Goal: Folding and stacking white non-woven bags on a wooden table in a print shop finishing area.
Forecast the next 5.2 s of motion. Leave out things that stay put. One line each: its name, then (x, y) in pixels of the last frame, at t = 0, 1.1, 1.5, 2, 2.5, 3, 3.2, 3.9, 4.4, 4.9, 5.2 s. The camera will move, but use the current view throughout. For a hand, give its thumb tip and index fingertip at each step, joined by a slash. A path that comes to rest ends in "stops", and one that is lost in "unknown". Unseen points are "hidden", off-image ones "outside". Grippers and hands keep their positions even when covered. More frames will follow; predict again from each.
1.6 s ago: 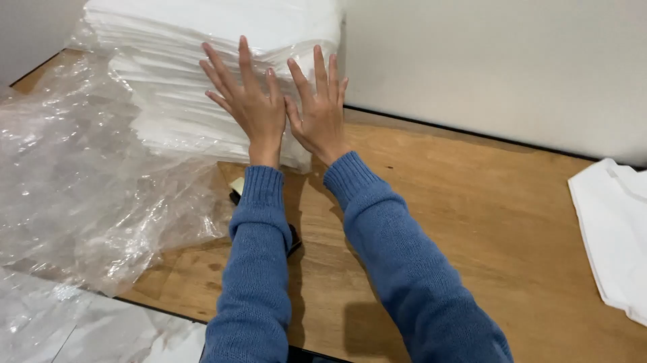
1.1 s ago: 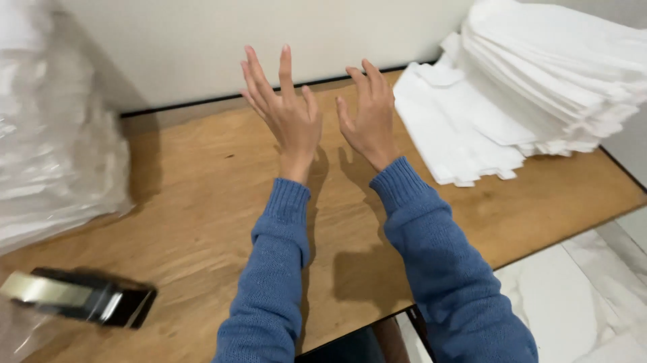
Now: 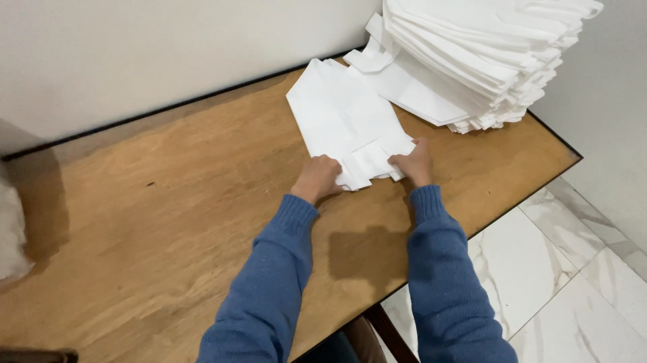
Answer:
thin stack of white bags: (349, 126) (302, 136) (302, 136) (302, 136) (302, 136) (302, 136) (302, 136) (302, 136) (267, 181) (282, 149) (289, 165)
thick stack of white bags: (480, 42) (480, 42) (483, 24) (484, 28) (466, 42) (380, 82) (358, 86) (345, 111) (323, 110) (360, 117) (351, 106)
left hand: (339, 191)/(337, 175) (426, 124)/(406, 122) (470, 77)/(450, 97) (439, 82)/(428, 104) (407, 74)/(402, 103) (380, 94)/(364, 102) (357, 106)/(338, 109) (244, 123)/(209, 128) (263, 117)/(251, 127) (321, 144)/(286, 135) (342, 137)/(318, 128)
right hand: (389, 162)/(413, 144) (504, 103)/(526, 112) (517, 46)/(528, 95) (509, 61)/(527, 96) (475, 86)/(492, 120) (434, 138)/(442, 152) (474, 139)/(453, 162) (457, 108)/(442, 118) (402, 140)/(395, 144) (454, 107)/(458, 105) (421, 112)/(434, 105)

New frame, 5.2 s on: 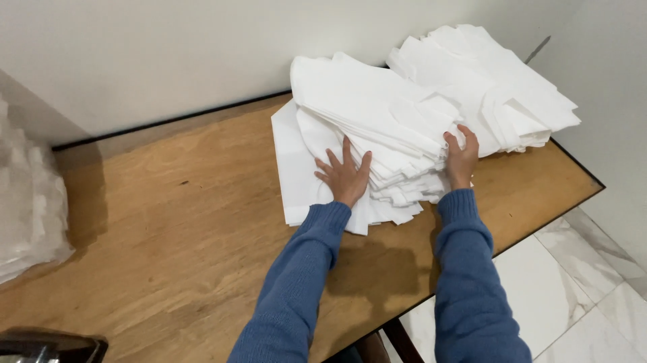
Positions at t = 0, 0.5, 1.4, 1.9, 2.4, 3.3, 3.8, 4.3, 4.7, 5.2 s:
white non-woven bag: (376, 98) (383, 102) (231, 292) (210, 265) (223, 253) (196, 284) (196, 284) (196, 284) (196, 284) hidden
white non-woven bag: hidden hidden hidden hidden hidden hidden (371, 120) (373, 136) (301, 179) (224, 244)
left hand: (369, 152)/(345, 141) (324, 174)/(300, 140) (161, 228)/(145, 210) (229, 239)/(214, 222) (136, 250)/(101, 248) (198, 226)/(186, 209) (285, 201)/(273, 176) (332, 189)/(332, 186) (258, 204)/(262, 177) (179, 221)/(169, 204)
right hand: (445, 133)/(457, 127) (414, 155)/(409, 141) (231, 278)/(233, 240) (233, 244)/(226, 214) (239, 236)/(252, 201) (219, 226)/(211, 214) (328, 160)/(328, 142) (374, 195)/(370, 162) (314, 237)/(307, 201) (238, 263)/(244, 236)

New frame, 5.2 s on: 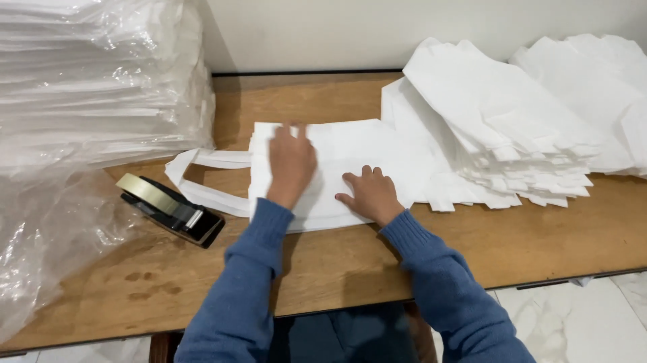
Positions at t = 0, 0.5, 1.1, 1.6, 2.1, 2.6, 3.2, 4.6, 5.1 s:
white non-woven bag: (336, 173) (328, 177) (325, 181) (327, 180) (326, 179) (322, 180) (327, 193) (327, 193) hidden
white non-woven bag: hidden hidden hidden hidden hidden hidden (502, 97) (408, 145) (330, 173)
left hand: (305, 144)/(304, 126) (347, 190)/(345, 175) (261, 136)/(239, 107) (317, 164)/(302, 144) (246, 164)/(225, 143) (261, 162)/(240, 147) (278, 144)/(254, 138) (348, 146)/(360, 126) (327, 175)/(328, 165)
right hand: (339, 196)/(346, 178) (352, 190)/(345, 167) (341, 181)/(344, 170) (341, 182)/(344, 168) (342, 182)/(344, 169) (342, 182)/(344, 169) (340, 183)/(342, 169) (461, 177)/(471, 153) (343, 198)/(342, 180)

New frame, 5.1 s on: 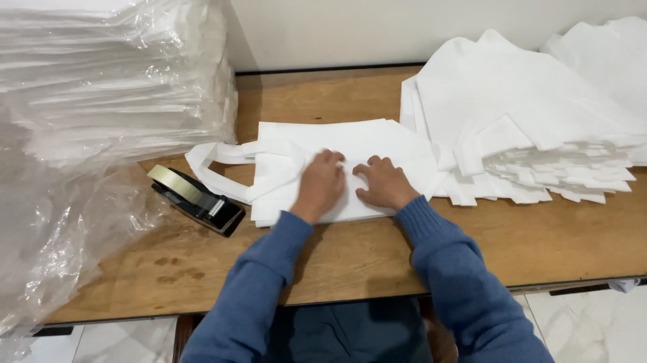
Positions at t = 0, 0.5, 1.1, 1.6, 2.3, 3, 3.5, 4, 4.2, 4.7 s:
white non-woven bag: hidden hidden hidden (487, 100) (496, 104) (369, 148) (340, 171) stops
left hand: (341, 169)/(342, 158) (320, 162)/(301, 147) (262, 144)/(247, 138) (310, 161)/(298, 146) (478, 240)/(477, 208) (321, 171)/(306, 124) (370, 202)/(369, 187) (350, 175)/(340, 159) (285, 144)/(267, 129) (289, 158)/(266, 144)
right hand: (357, 191)/(357, 174) (373, 169)/(386, 163) (352, 175)/(357, 156) (348, 177)/(353, 157) (515, 150)/(505, 141) (391, 141)/(391, 127) (349, 169)/(355, 155) (359, 167)/(359, 154) stops

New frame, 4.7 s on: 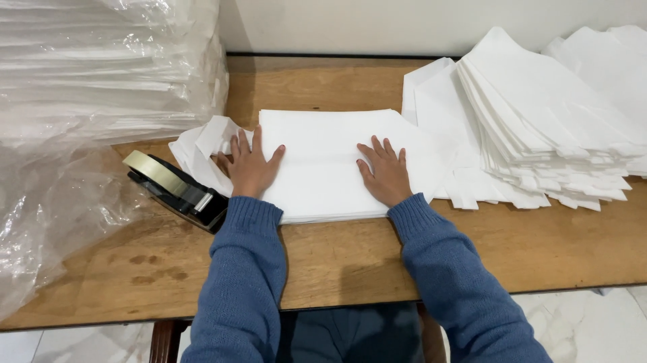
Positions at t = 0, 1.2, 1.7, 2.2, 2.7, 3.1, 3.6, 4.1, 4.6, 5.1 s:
white non-woven bag: (541, 86) (541, 86) (510, 111) (323, 107) (341, 162) stops
left hand: (284, 147)/(258, 130) (456, 193)/(447, 167) (477, 240)/(447, 144) (300, 156)/(264, 105) (319, 169)/(307, 133) (360, 186)/(363, 172) (286, 139)/(263, 108) (280, 149)/(249, 130) (402, 162)/(381, 121) (480, 179)/(460, 155)
right hand: (360, 161)/(359, 148) (506, 173)/(544, 134) (525, 123)/(524, 114) (382, 134)/(392, 113) (368, 180)/(395, 153) (365, 167)/(358, 145) (360, 160)/(364, 146) (360, 159)/(365, 146) (382, 141)/(386, 125) (504, 181)/(512, 146)

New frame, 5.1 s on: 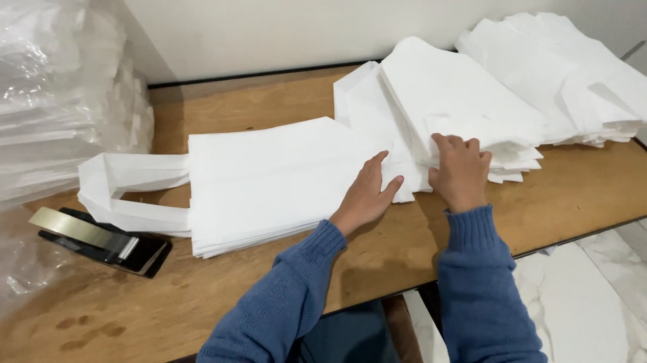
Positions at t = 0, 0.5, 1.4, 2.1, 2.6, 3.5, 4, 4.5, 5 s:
white non-woven bag: (465, 96) (426, 134) (287, 182) (242, 187) (260, 181) (264, 186) stops
white non-woven bag: hidden hidden hidden hidden hidden hidden (433, 94) (438, 104) (332, 121)
left hand: (402, 176)/(386, 154) (365, 148)/(364, 118) (260, 212)/(221, 149) (166, 172)/(101, 147) (146, 181)/(108, 150) (265, 187)/(266, 166) (348, 182)/(341, 155) (400, 170)/(394, 161) (346, 152)/(330, 136)
right hand: (434, 171)/(435, 137) (462, 141)/(468, 122) (349, 165)/(335, 148) (298, 171)/(283, 154) (251, 218)/(234, 200) (238, 243)/(247, 208) (351, 140)/(355, 121) (427, 156)/(419, 140) (375, 192)/(401, 124)

